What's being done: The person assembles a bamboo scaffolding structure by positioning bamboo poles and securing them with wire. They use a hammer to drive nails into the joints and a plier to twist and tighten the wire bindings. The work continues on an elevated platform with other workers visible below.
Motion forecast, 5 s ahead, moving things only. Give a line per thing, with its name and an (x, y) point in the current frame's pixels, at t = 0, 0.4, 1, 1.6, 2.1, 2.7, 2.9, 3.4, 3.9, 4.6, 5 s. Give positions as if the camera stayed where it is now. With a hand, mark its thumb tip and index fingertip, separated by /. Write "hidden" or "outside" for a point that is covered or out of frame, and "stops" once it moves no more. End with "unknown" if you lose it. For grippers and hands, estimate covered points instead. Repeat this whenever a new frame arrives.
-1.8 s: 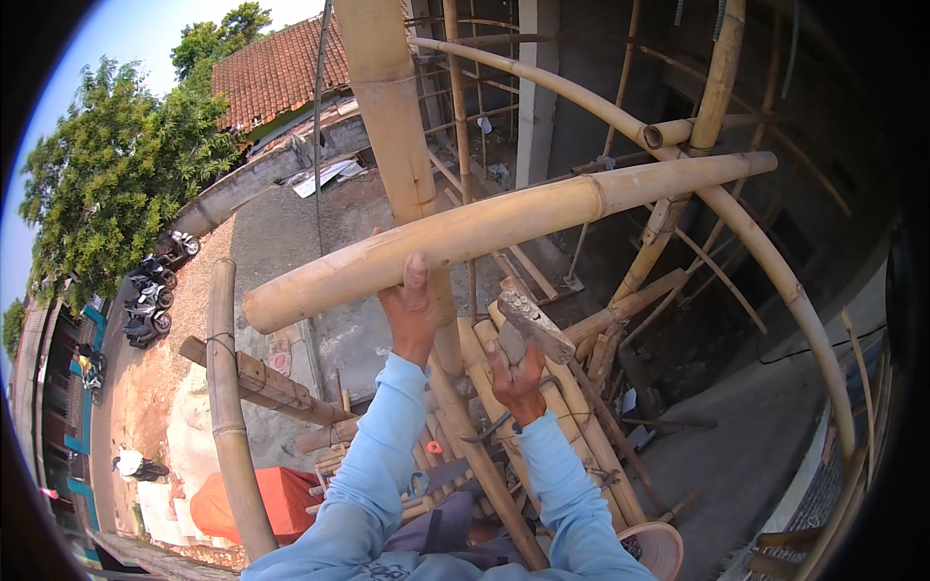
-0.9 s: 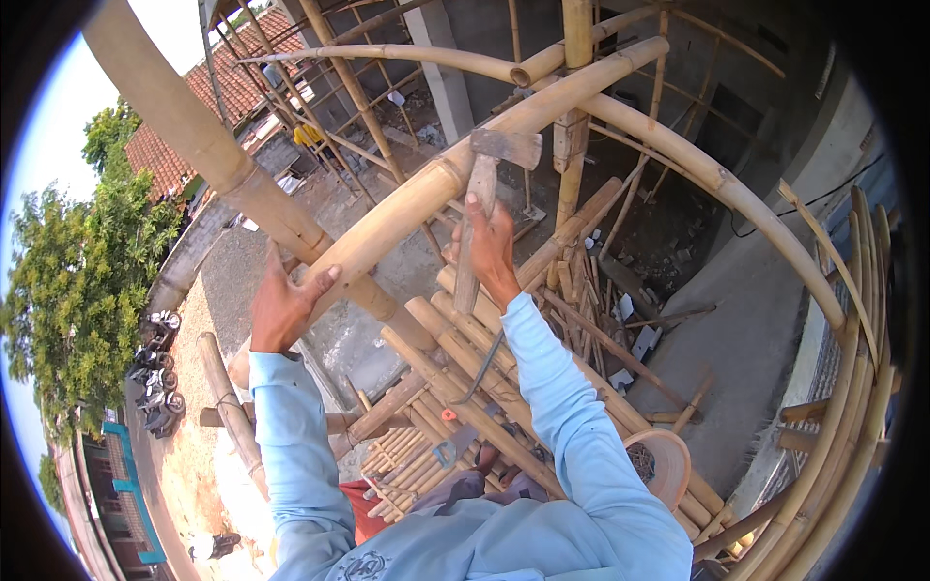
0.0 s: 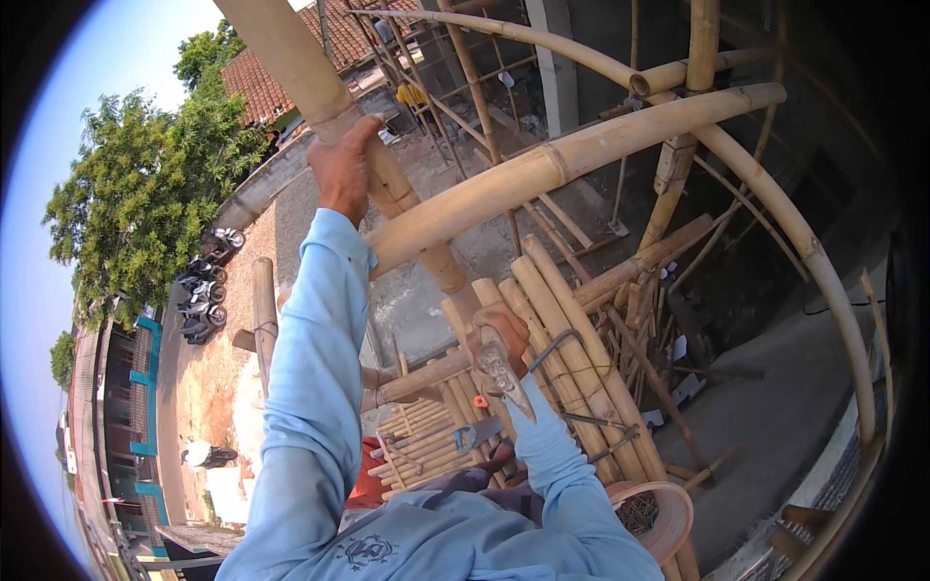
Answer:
thick bamboo pole: (530, 174) (537, 175) (519, 171) (535, 172) (581, 168) (563, 150) (719, 160) stops
wooden-handled hatchet hammer: (497, 363) (498, 309) (464, 334) (459, 318) (563, 369) (659, 516) outside outside outside outside (718, 502)
nail: hidden hidden hidden hidden hidden hidden hidden hidden hidden (659, 521) (693, 458)
left hand: (379, 117)/(365, 116) (400, 241)/(367, 187) (376, 258)/(363, 235) (378, 261)/(365, 237) (470, 244)/(464, 184) (622, 173)/(640, 147) (678, 413)/(680, 402) (666, 501)/(662, 500) (636, 509)/(640, 503) (671, 501)/(669, 503) (692, 442)/(690, 443)
right hand: (460, 317)/(471, 307) (466, 300)/(475, 293) (438, 320)/(454, 301) (441, 292)/(453, 282) (534, 386)/(545, 377) (633, 516)/(643, 513) outside outside outside outside (702, 477)/(712, 480)

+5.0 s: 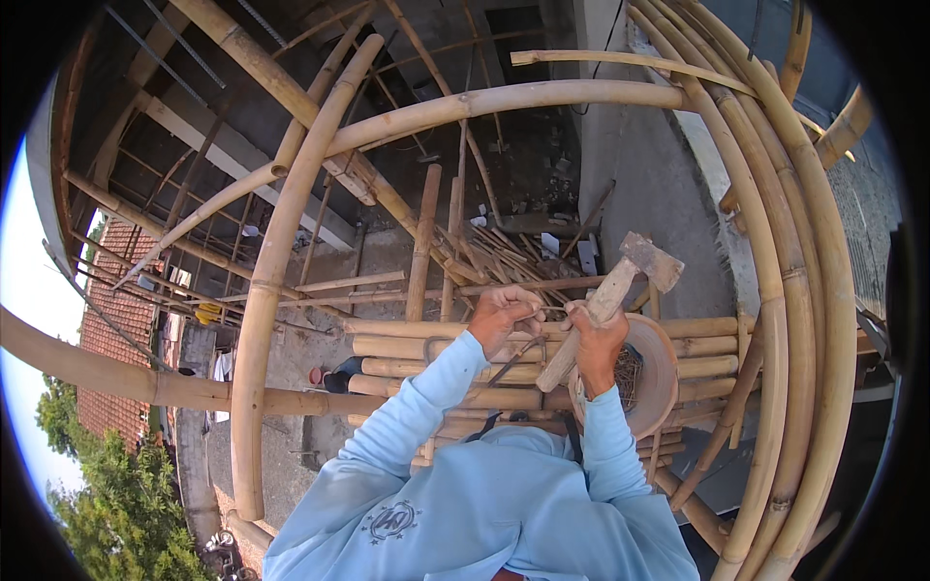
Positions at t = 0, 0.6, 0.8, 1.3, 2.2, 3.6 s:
thick bamboo pole: (266, 283) (329, 116) (307, 149) (326, 124) (333, 102) (326, 134)
wooden-handled hatchet hammer: (607, 298) (467, 217) (454, 235) (424, 188) (370, 109) (404, 106)
nail: (549, 308) (319, 123) (271, 138) (316, 104) (325, 119) hidden
left hand: (530, 304)/(534, 305) (328, 125)/(326, 119) (276, 138)/(274, 134) (319, 107)/(318, 105) (331, 114)/(334, 107) (321, 181)/(295, 143)
right hand: (568, 307)/(582, 297) (446, 242)/(458, 233) (438, 254)/(450, 246) (416, 209)/(427, 195) (366, 127)/(380, 121) (378, 122)/(393, 121)

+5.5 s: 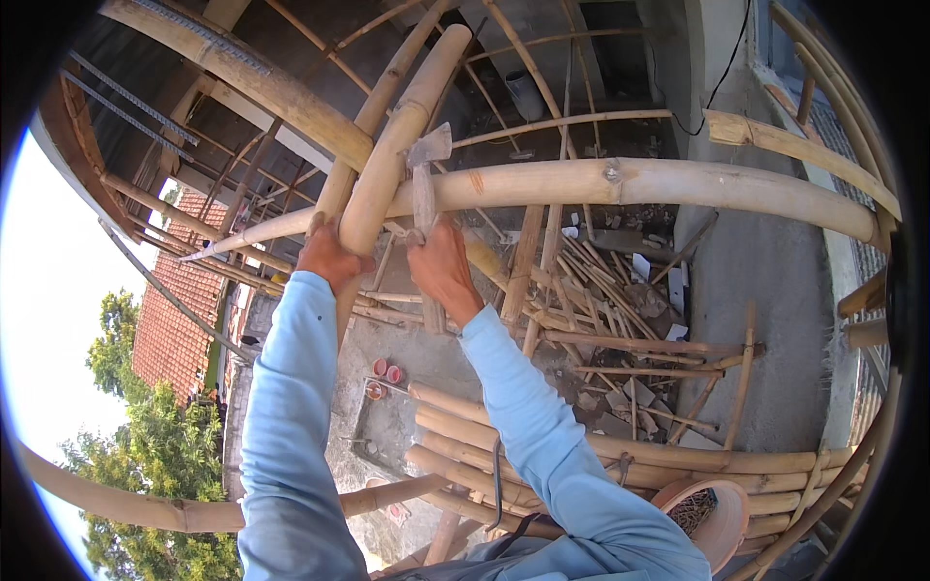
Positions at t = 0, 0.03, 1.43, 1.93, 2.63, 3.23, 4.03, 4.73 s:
thick bamboo pole: (371, 196) (369, 197) (381, 182) (336, 287) (287, 465) (293, 460) (278, 504) (278, 504)
wooden-handled hatchet hammer: (424, 196) (432, 188) (415, 176) (555, 433) (605, 537) (604, 539) (586, 545) (586, 545)
length of binding wire: hidden hidden hidden hidden hidden hidden (579, 434) (583, 466)
left hand: (371, 266)/(347, 209) (368, 267)/(344, 208) (384, 246)/(360, 198) (363, 252)/(331, 210) (315, 536)/(268, 534) (304, 530)/(270, 521) (362, 543)/(338, 543) (533, 507)/(529, 490)
right hand: (444, 212)/(458, 210) (433, 215)/(450, 214) (419, 197)/(431, 198) (560, 441)/(578, 428) (619, 497)/(636, 503) (622, 499)/(649, 501) (581, 427)/(590, 428) (607, 447)/(604, 452)

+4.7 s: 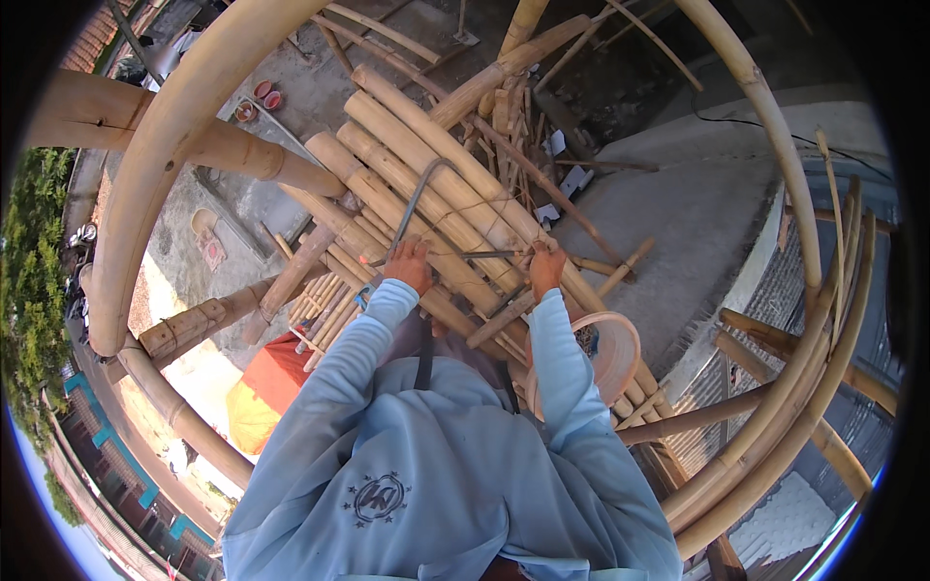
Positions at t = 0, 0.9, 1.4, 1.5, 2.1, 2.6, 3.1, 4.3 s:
length of binding wire: (501, 244) (513, 244) (437, 232) (425, 231) (400, 78) (132, 127) (156, 171) (183, 140)
left hand: (424, 266)/(427, 245) (488, 273)/(489, 263) (360, 240)/(364, 234) (339, 241)/(347, 230) (92, 148)/(86, 120) (123, 147)/(127, 134) (147, 209)/(161, 216) (221, 151)/(245, 139)
right hand: (536, 238)/(530, 242) (557, 209)/(552, 204) (504, 237)/(501, 228) (490, 242)/(488, 224) (414, 92)/(409, 89) (286, 83)/(280, 77) (240, 138)/(236, 123) (240, 150)/(237, 146)

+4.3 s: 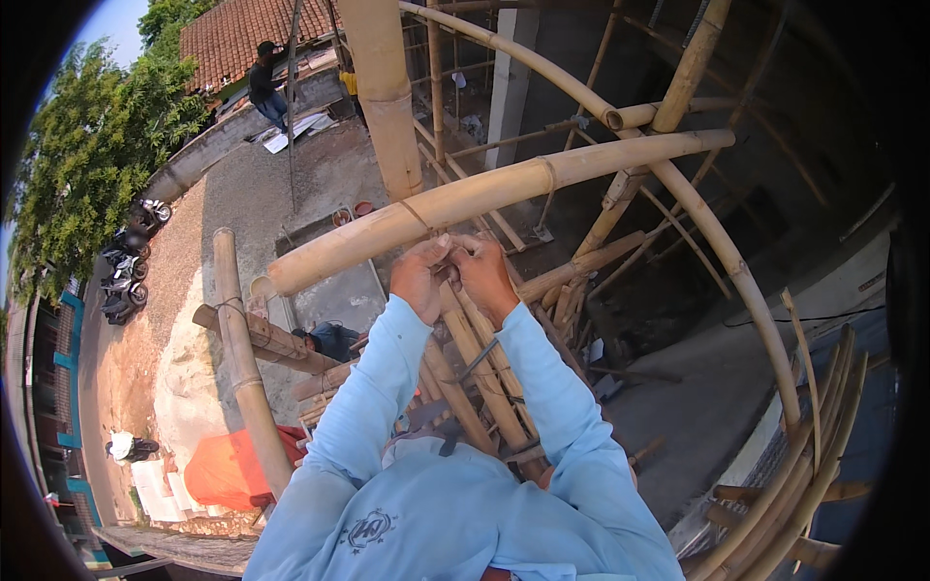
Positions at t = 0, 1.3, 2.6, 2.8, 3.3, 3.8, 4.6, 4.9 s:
length of binding wire: (418, 218) (426, 216) (416, 220) (424, 218) (424, 215) (424, 216) (400, 221) (426, 210)
left hand: (440, 241)/(452, 243) (417, 250)/(424, 235) (432, 253)/(426, 244) (446, 251)/(449, 242) (449, 246)/(449, 237) (420, 245)/(428, 250) (435, 260)/(451, 255) (378, 252)/(373, 244)
right hand: (450, 247)/(443, 244) (449, 241)/(447, 234) (444, 242)/(445, 231) (453, 237)/(453, 231) (450, 228)/(461, 225) (455, 217)/(454, 227) (456, 231)/(464, 217) (455, 220)/(464, 223)

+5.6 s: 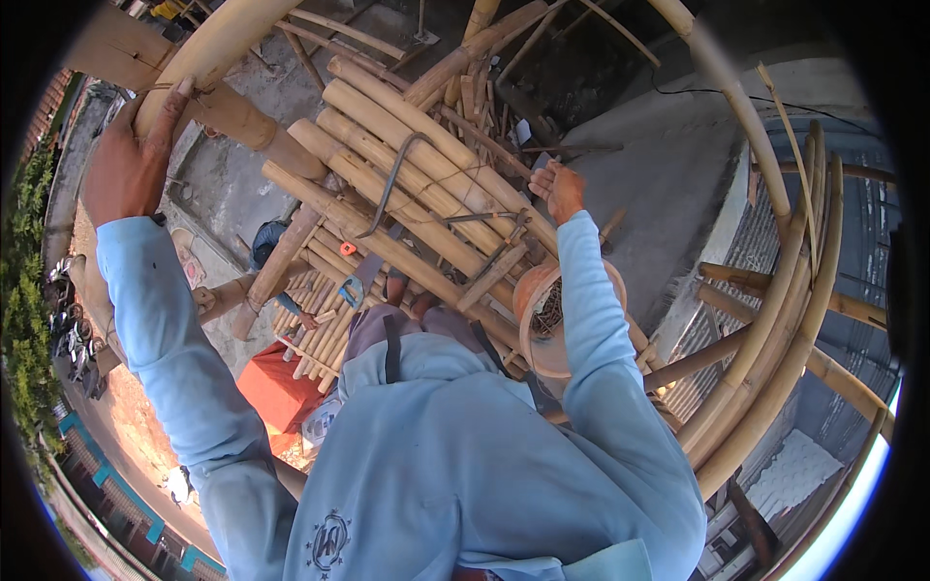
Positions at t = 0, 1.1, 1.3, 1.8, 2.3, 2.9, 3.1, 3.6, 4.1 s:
pliers with orange-tipped handles: (494, 221) (494, 221) (497, 206) (449, 211) (326, 102) (284, 71) (286, 72) (314, 45) (306, 87)
left hand: (189, 89)/(146, 100) (149, 137)/(140, 133) (298, 174)/(294, 166) (416, 153)/(443, 166) (254, 107)/(305, 69) (236, 64)/(268, 52) (243, 60)/(275, 51) (221, 154)/(189, 149) (208, 125)/(178, 88)
right hand: (548, 161)/(541, 164) (512, 232)/(517, 234) (504, 225)/(511, 221) (455, 227)/(456, 201) (403, 145)/(394, 124) (343, 119)/(328, 99) (357, 100)/(315, 62) (388, 19)/outside (338, 131)/(369, 118)

